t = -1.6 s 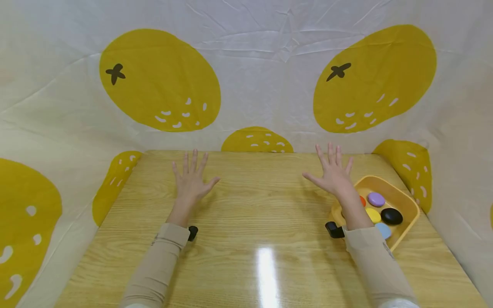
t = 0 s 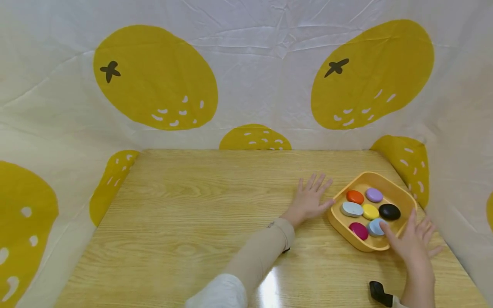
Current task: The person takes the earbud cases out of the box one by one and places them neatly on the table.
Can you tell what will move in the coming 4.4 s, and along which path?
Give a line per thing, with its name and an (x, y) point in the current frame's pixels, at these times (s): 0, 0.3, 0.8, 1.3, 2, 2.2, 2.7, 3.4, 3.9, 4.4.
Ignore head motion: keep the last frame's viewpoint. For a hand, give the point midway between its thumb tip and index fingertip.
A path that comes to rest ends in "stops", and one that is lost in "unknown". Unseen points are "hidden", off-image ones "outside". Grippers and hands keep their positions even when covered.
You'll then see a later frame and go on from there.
orange plastic box: (372, 211) (372, 211) (371, 210) (370, 210) (354, 208) (348, 207) (332, 208) (318, 211) stops
pale gray-blue oblong earbud case: (352, 209) (352, 209) (352, 209) (351, 209) (337, 210) (332, 211) (316, 215) (304, 219) stops
magenta round earbud case: (358, 231) (358, 231) (358, 231) (358, 230) (350, 231) (347, 231) (334, 233) (323, 235) stops
red-orange round earbud case: (354, 197) (354, 197) (354, 197) (353, 196) (334, 195) (328, 196) (309, 199) (296, 203) stops
yellow round earbud case: (370, 211) (370, 211) (370, 211) (368, 211) (352, 206) (345, 205) (327, 205) (314, 208) stops
left hand: (335, 190) (345, 191) (345, 191) (342, 193) (327, 200) (321, 202) (305, 210) (291, 215) (292, 213) (291, 204)
right hand: (403, 218) (398, 221) (401, 224) (401, 224) (385, 214) (377, 210) (357, 206) (341, 206) stops

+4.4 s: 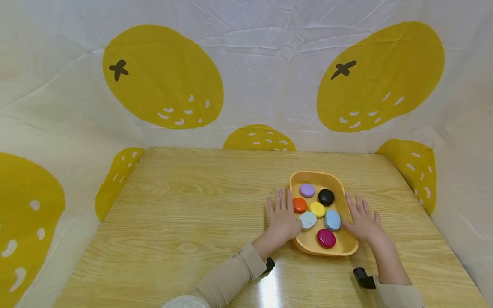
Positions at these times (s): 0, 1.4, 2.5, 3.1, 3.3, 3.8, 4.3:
orange plastic box: (322, 214) (308, 216) stops
pale gray-blue oblong earbud case: (307, 221) (295, 223) (295, 222) hidden hidden hidden hidden
magenta round earbud case: (326, 239) (313, 241) stops
red-orange round earbud case: (300, 205) (287, 208) stops
yellow round earbud case: (317, 210) (305, 212) stops
right hand: (345, 209) (333, 209) unknown

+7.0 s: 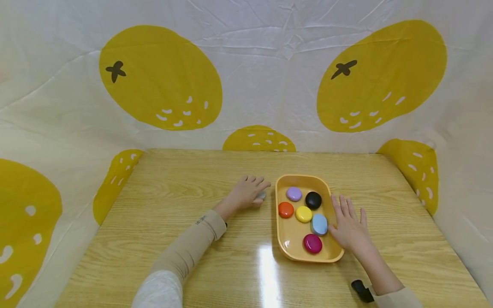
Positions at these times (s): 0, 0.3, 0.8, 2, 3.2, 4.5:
magenta round earbud case: (312, 243) (312, 243) (312, 243) (313, 246) (281, 200) (236, 193)
left hand: (267, 194) (285, 201) (311, 236) (319, 252) (288, 204) (238, 193)

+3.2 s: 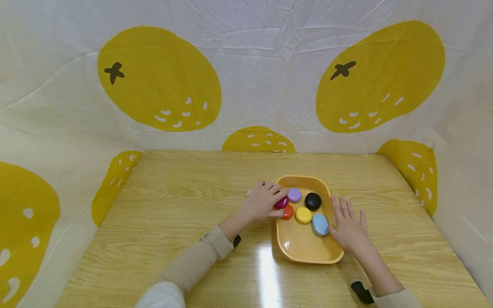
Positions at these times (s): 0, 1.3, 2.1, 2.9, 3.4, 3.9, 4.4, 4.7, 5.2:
magenta round earbud case: (280, 201) (235, 194) stops
left hand: (287, 205) (238, 194) (241, 197) (280, 195) (298, 206) (299, 211) stops

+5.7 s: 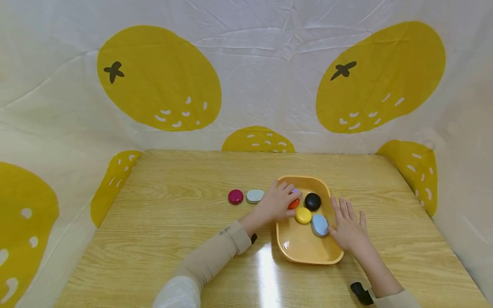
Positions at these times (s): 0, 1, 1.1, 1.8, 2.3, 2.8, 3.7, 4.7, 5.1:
red-orange round earbud case: (293, 203) (225, 185) (221, 188) (218, 196) stops
left hand: (298, 205) (229, 185) (225, 187) (219, 197) (221, 197) (244, 190) (303, 211) (311, 219) (311, 219)

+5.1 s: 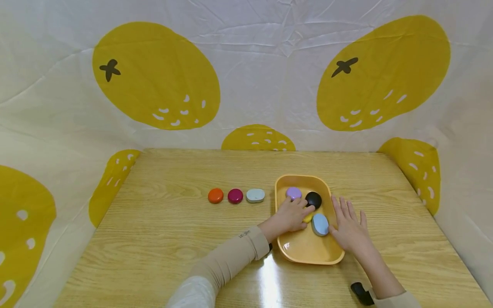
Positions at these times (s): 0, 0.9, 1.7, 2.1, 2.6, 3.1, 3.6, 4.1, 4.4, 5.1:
yellow round earbud case: (307, 216) (275, 198) (206, 185) (199, 191) (199, 194) stops
left hand: (312, 219) (279, 199) (209, 185) (202, 190) (200, 194) (200, 195) (205, 190) (242, 189) (272, 199) (312, 216)

